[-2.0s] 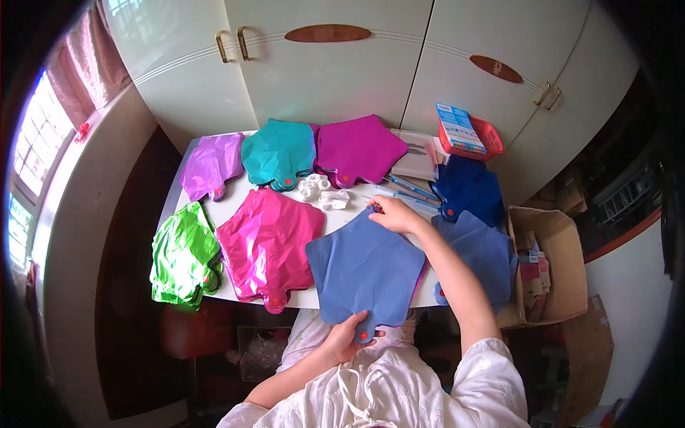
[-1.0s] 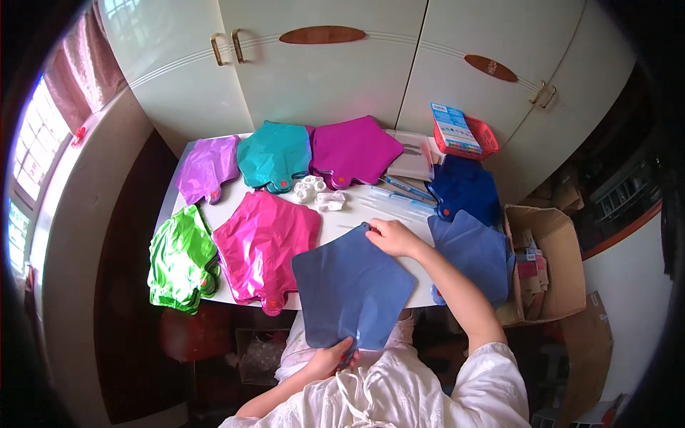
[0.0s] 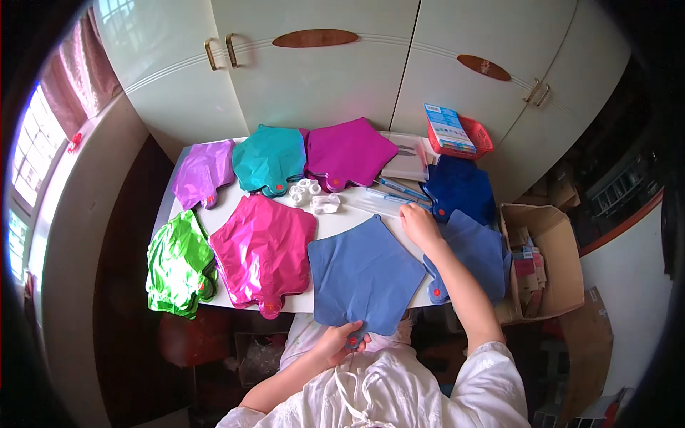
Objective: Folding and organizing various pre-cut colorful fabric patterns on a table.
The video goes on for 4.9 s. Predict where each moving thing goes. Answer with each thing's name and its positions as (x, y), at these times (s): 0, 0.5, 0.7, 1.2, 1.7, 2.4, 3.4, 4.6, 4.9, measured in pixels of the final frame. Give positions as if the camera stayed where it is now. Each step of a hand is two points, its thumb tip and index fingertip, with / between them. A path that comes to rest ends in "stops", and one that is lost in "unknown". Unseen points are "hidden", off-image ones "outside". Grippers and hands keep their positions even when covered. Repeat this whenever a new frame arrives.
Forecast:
left hand: (359, 321)/(364, 324) (362, 327)/(368, 334) (359, 324)/(369, 332) (359, 319)/(369, 325) (362, 315)/(371, 319) (333, 297)/(334, 292) (349, 284)/(349, 272) (325, 266)/(313, 266) (325, 259)/(310, 253)
right hand: (404, 217)/(404, 214) (366, 215)/(370, 209) (366, 215)/(371, 219) (363, 214)/(369, 214) (352, 263)/(352, 253) (354, 259)/(357, 241) (352, 265)/(351, 241) (348, 264)/(346, 239) (348, 264)/(346, 239)

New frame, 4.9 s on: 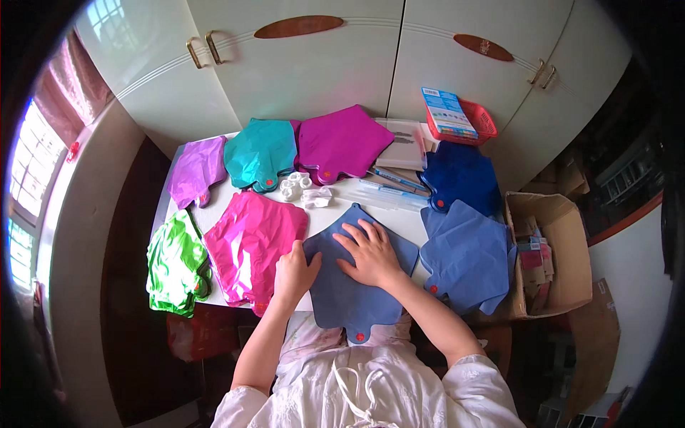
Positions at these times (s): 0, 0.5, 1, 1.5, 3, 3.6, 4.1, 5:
stack of blue and pink foil star balloons: (359, 272) (355, 272) (356, 270) (355, 269) (367, 270) (366, 270) (368, 268) (368, 261)
left hand: (318, 255)/(302, 249) (351, 325)/(357, 323) (359, 313)/(367, 318) (361, 316)/(367, 319) (350, 279)/(346, 269) (341, 277)/(343, 246) (345, 276)/(344, 241) (335, 248)/(332, 214)

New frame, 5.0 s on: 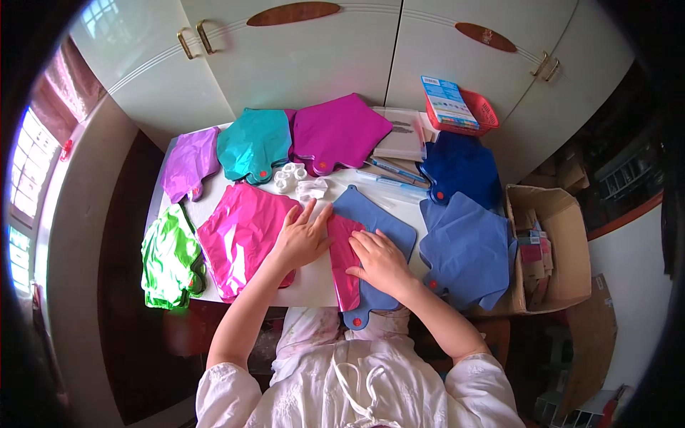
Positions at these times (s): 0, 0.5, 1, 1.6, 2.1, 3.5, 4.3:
left hand: (331, 241)/(328, 206) (341, 283)/(342, 230) (346, 295)/(343, 229) (344, 273)/(345, 215) (347, 286)/(360, 230) (352, 288)/(353, 226) (347, 236)/(339, 226)
right hand: (350, 270)/(353, 238) (351, 268)/(354, 235) (354, 289)/(355, 228) (352, 291)/(355, 230) (386, 226)/(401, 207) (379, 255)/(388, 234) (357, 272)/(356, 249)

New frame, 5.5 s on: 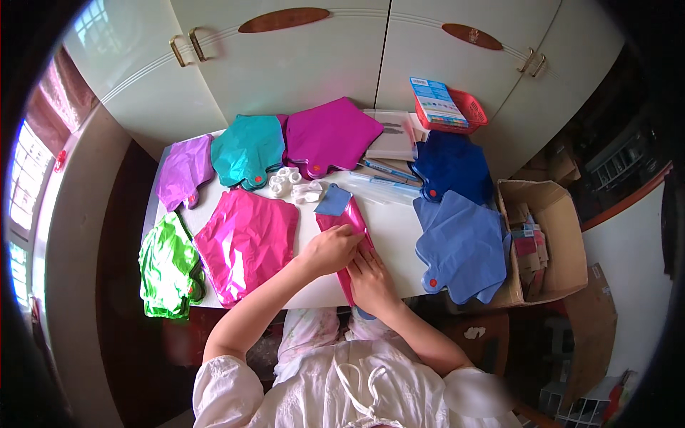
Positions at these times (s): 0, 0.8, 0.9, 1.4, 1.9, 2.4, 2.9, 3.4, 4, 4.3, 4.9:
left hand: (354, 249)/(360, 236) (349, 223)/(350, 198) (353, 223)/(352, 197) (353, 225)/(353, 198) (354, 224)/(352, 198) (353, 223)/(352, 197) (347, 223)/(338, 194) (335, 243)/(302, 200) (337, 258)/(322, 255) stops
right hand: (354, 275)/(349, 254) (368, 248)/(364, 237) (376, 221)/(376, 215) (370, 238)/(382, 230) (381, 280)/(394, 261) (373, 284)/(363, 273) (363, 278)/(355, 267) (360, 279)/(353, 267) (358, 279)/(351, 264) (357, 282)/(353, 261) (359, 280)/(355, 261)

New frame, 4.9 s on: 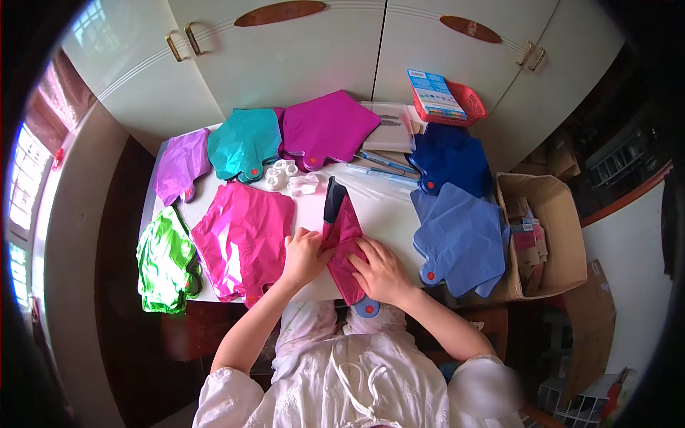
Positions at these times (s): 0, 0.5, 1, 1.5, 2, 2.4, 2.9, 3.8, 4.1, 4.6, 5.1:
stack of blue and pink foil star balloons: (347, 249) (351, 255) (354, 265) (357, 266) (357, 270) (357, 274) (358, 276) (355, 280) (348, 269) stops
left hand: (333, 252)/(322, 248) (329, 250)/(328, 245) (327, 256)/(336, 246) (325, 257)/(336, 246) (319, 263)/(339, 249) (319, 264)/(338, 248) (329, 286)/(336, 249) (324, 284)/(322, 282) (323, 264)/(323, 269) stops
right hand: (356, 273)/(352, 253) (352, 267)/(351, 249) (358, 268)/(362, 242) (355, 269)/(363, 235) (363, 263)/(369, 232) (367, 256)/(350, 250) (372, 280)/(347, 260) (375, 279)/(376, 268) (369, 269)/(364, 266) (375, 255)/(371, 249) (367, 258)/(371, 247)

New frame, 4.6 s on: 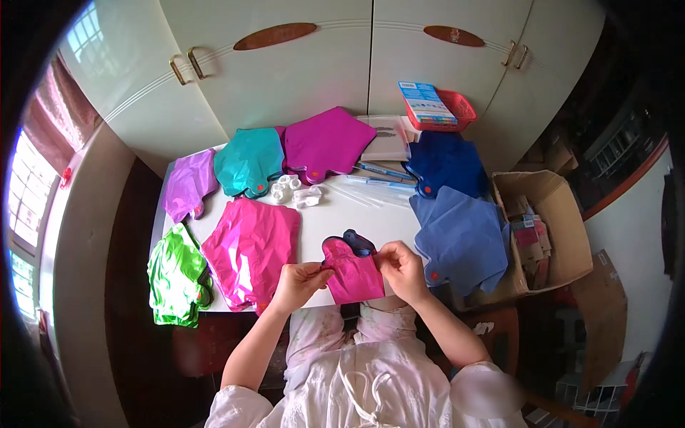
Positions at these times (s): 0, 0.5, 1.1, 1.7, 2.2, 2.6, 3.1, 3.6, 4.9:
stack of blue and pink foil star balloons: (353, 270) (354, 270) (379, 263) (369, 281) (366, 268) (400, 268) (406, 252) stops
left hand: (330, 272)/(330, 276) (331, 270)/(333, 272) (351, 257)/(357, 256) (346, 274)/(345, 267) (343, 262)/(340, 263) (377, 265)/(373, 263) (355, 275)/(353, 251) (313, 301)/(311, 282) (311, 295)/(300, 278)
right hand: (378, 258)/(374, 253) (370, 261)/(374, 251) (393, 249)/(391, 247) (381, 267)/(382, 263) (449, 294)/(445, 261) (461, 266)/(457, 254) (507, 326)/(517, 318) (449, 389)/(462, 389) (489, 363)/(508, 352)

